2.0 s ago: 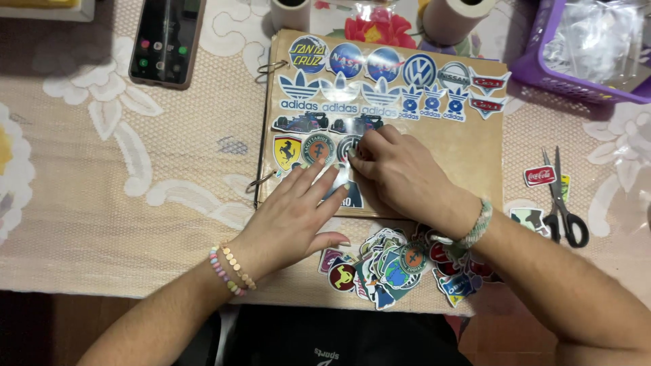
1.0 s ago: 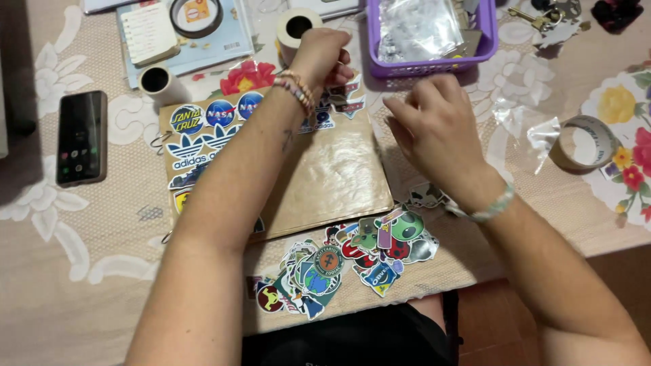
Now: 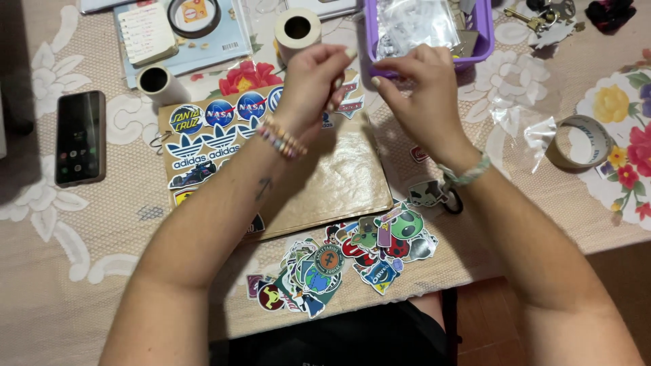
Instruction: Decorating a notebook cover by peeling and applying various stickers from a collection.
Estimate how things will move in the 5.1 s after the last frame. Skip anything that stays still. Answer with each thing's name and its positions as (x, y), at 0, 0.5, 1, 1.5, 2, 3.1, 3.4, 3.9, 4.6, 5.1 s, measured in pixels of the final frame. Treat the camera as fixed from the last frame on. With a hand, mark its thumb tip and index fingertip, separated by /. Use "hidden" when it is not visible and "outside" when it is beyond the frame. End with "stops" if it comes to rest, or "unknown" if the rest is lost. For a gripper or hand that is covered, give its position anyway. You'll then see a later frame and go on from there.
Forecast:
small piece of clear tape: (364, 63) (287, 174) (265, 253) (251, 319) (257, 305) (240, 306) (253, 314) (248, 328) hidden hidden
round maroon sticker with yellow figure: (272, 296) (272, 296) (272, 296) (272, 296) (272, 296) (272, 296) (272, 296) (272, 296) (275, 291) (256, 279)
blue-and-green Earth sticker: (316, 276) (316, 276) (316, 276) (316, 276) (316, 276) (316, 276) (316, 276) (316, 276) (323, 276) (355, 246)
left hand: (351, 55)/(356, 55) (271, 189)/(275, 183) (208, 292)/(207, 283) (232, 341)/(235, 357) (222, 340)/(229, 346) (245, 296)/(234, 219) (250, 318)/(256, 253) (220, 335)/(245, 285) (277, 305)/(272, 277) (254, 282)/(261, 263)
right hand: (371, 79)/(373, 67) (299, 180)/(297, 162) (283, 247)/(284, 250) (269, 306)/(279, 313) (280, 289)/(269, 277) (257, 325)/(239, 310) (291, 319)/(261, 318) (264, 338)/(263, 317) (317, 297)/(306, 267) (350, 263)/(348, 229)

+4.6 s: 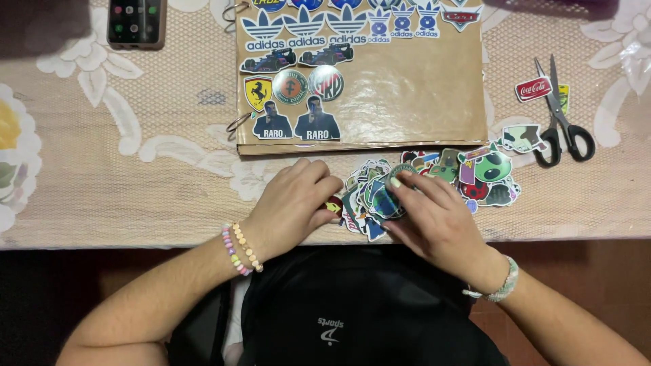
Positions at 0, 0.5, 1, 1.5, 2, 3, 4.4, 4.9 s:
round red-and-white CARP sticker: hidden hidden hidden hidden hidden (395, 178) (367, 168) (366, 65)
round maroon sticker with yellow figure: (332, 207) (317, 190) hidden hidden hidden hidden hidden (313, 209)
blue-and-green Earth sticker: (388, 201) (425, 179) (460, 163) (499, 162) (499, 162) (499, 162) (499, 162) hidden
left hand: (336, 220)/(336, 191) (318, 191)/(329, 173) (395, 180)/(401, 175) (386, 188)/(386, 181) (384, 190)/(386, 176) (374, 203)/(381, 199) (355, 170)/(362, 142) (308, 95)/(315, 70)
right hand: (387, 217)/(389, 181) (425, 192)/(441, 152) (421, 198)/(416, 166) (419, 187)/(424, 165) (456, 181)/(469, 148) (449, 193)/(439, 178) (402, 192)/(381, 178) (381, 58)/(384, 43)

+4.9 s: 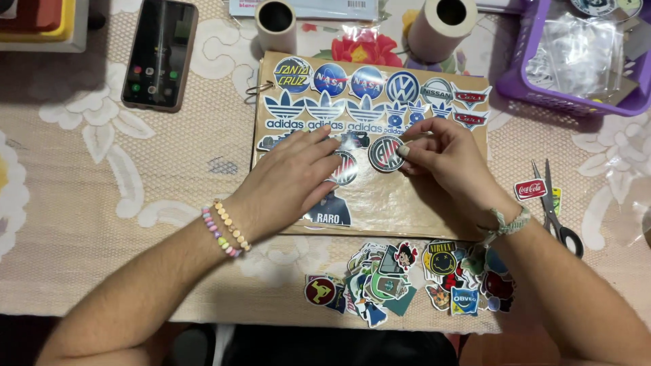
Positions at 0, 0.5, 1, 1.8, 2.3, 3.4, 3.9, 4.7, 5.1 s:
left hand: (331, 186)/(340, 162) (340, 181)/(349, 161) (342, 182)/(349, 162) (341, 181)/(352, 160) (341, 183)/(350, 163) (308, 196)/(294, 150) (321, 171)/(297, 148) (540, 26)/(536, 42) (532, 28)/(539, 32)
right hand: (401, 152)/(404, 136) (398, 157)/(401, 148) (397, 157)/(399, 151) (403, 157)/(402, 151) (395, 159)/(396, 148) (397, 173)/(395, 176) (365, 158)/(355, 149) (532, 115)/(537, 77) (542, 117)/(528, 84)

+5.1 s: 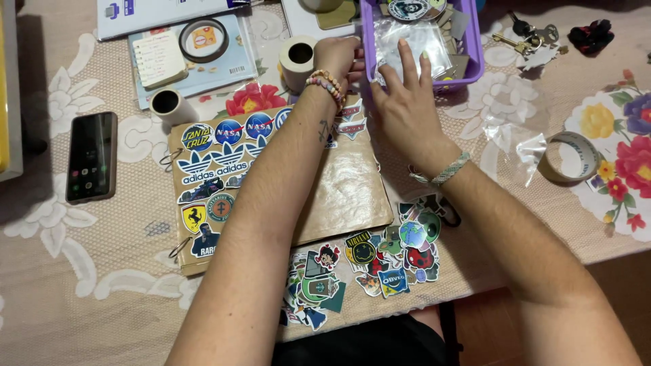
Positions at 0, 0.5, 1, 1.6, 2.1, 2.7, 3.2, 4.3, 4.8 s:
small piece of clear tape: hidden (367, 89) (300, 247) (307, 299) outside outside (277, 342) (321, 316) hidden
left hand: (359, 44)/(365, 45) (354, 83)/(354, 79) (290, 260)/(294, 242) (239, 345)/(227, 345) outside outside (272, 343)/(249, 290) (243, 326)/(255, 315) (327, 272)/(321, 271)
right hand: (390, 105)/(372, 84) (381, 104)/(385, 87) (305, 247)/(306, 223) (320, 299)/(320, 290) (292, 359)/(307, 365) outside/(295, 358) (290, 348)/(291, 335) (330, 332)/(333, 313) (359, 281)/(350, 252)

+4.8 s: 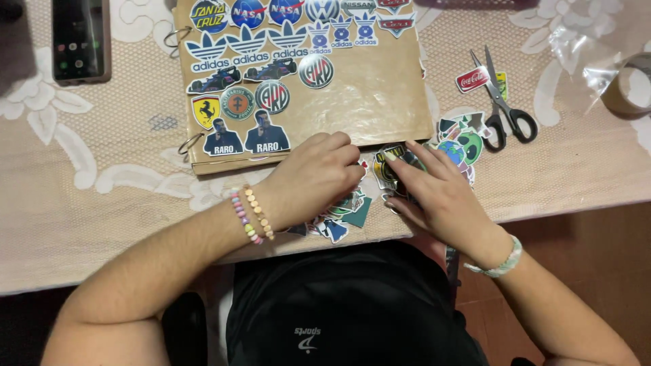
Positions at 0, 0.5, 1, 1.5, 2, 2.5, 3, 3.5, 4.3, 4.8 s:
black-and-yellow Nirvana sticker: (391, 166) (432, 157) stops
round maroon sticker with yellow figure: (280, 220) (280, 220) (258, 210) (228, 188) (228, 188) (228, 188) hidden hidden hidden hidden
blue-and-green Earth sticker: (451, 154) (463, 146) (457, 145) stops
pile of assorted colourful stickers: (381, 188) (381, 189) (368, 190) (368, 184) (348, 190) (347, 187) (347, 184) (346, 180) stops
left hand: (357, 179)/(350, 178) (282, 235)/(260, 198) (261, 217)/(257, 203) (302, 249)/(301, 216) (304, 266)/(293, 219) (294, 275)/(290, 210) (301, 276)/(302, 211) (303, 273)/(300, 206) (303, 277)/(307, 207) (333, 269)/(340, 194)
right hand: (390, 193)/(387, 159) (431, 170)/(437, 153) (408, 182)/(420, 151) (341, 248)/(324, 210) (356, 226)/(350, 192) (371, 200)/(363, 183) (364, 199)/(361, 164) (362, 198)/(361, 167) (376, 181)/(375, 153) (348, 209)/(345, 171)

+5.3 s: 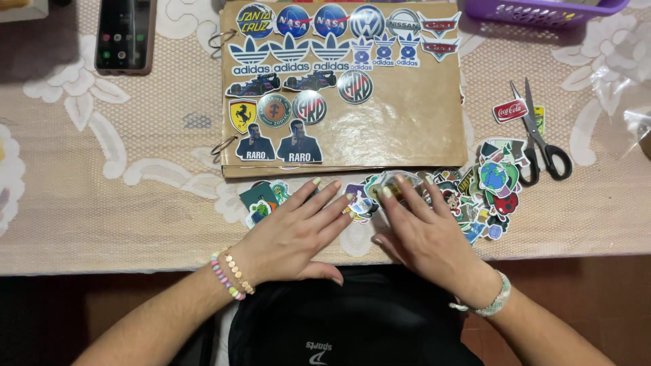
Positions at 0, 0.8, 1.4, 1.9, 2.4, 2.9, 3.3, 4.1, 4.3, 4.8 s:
black-and-yellow Nirvana sticker: (469, 183) (469, 183) (469, 183) (469, 183) hidden hidden hidden (390, 214) (381, 212) (370, 235)
pile of assorted colourful stickers: (378, 198) (377, 199) (376, 201) (379, 201) (381, 204) (382, 204) (365, 206) (382, 202) stops
left hand: (343, 287)/(347, 216) (339, 284)/(348, 211) (340, 279)/(349, 206) (332, 273)/(337, 197) (317, 268)/(320, 195) (302, 262)/(296, 197) (298, 233)/(289, 201) (378, 238)/(378, 241) (374, 232)/(367, 226) (357, 242)/(373, 223)
right hand: (372, 230)/(378, 192) (377, 229)/(375, 202) (373, 231)/(381, 192) (402, 219)/(403, 186) (453, 203)/(477, 169) (434, 203)/(445, 155) (439, 199)/(435, 186) (429, 248)/(431, 242) (415, 255)/(404, 252) (413, 262)/(400, 245)

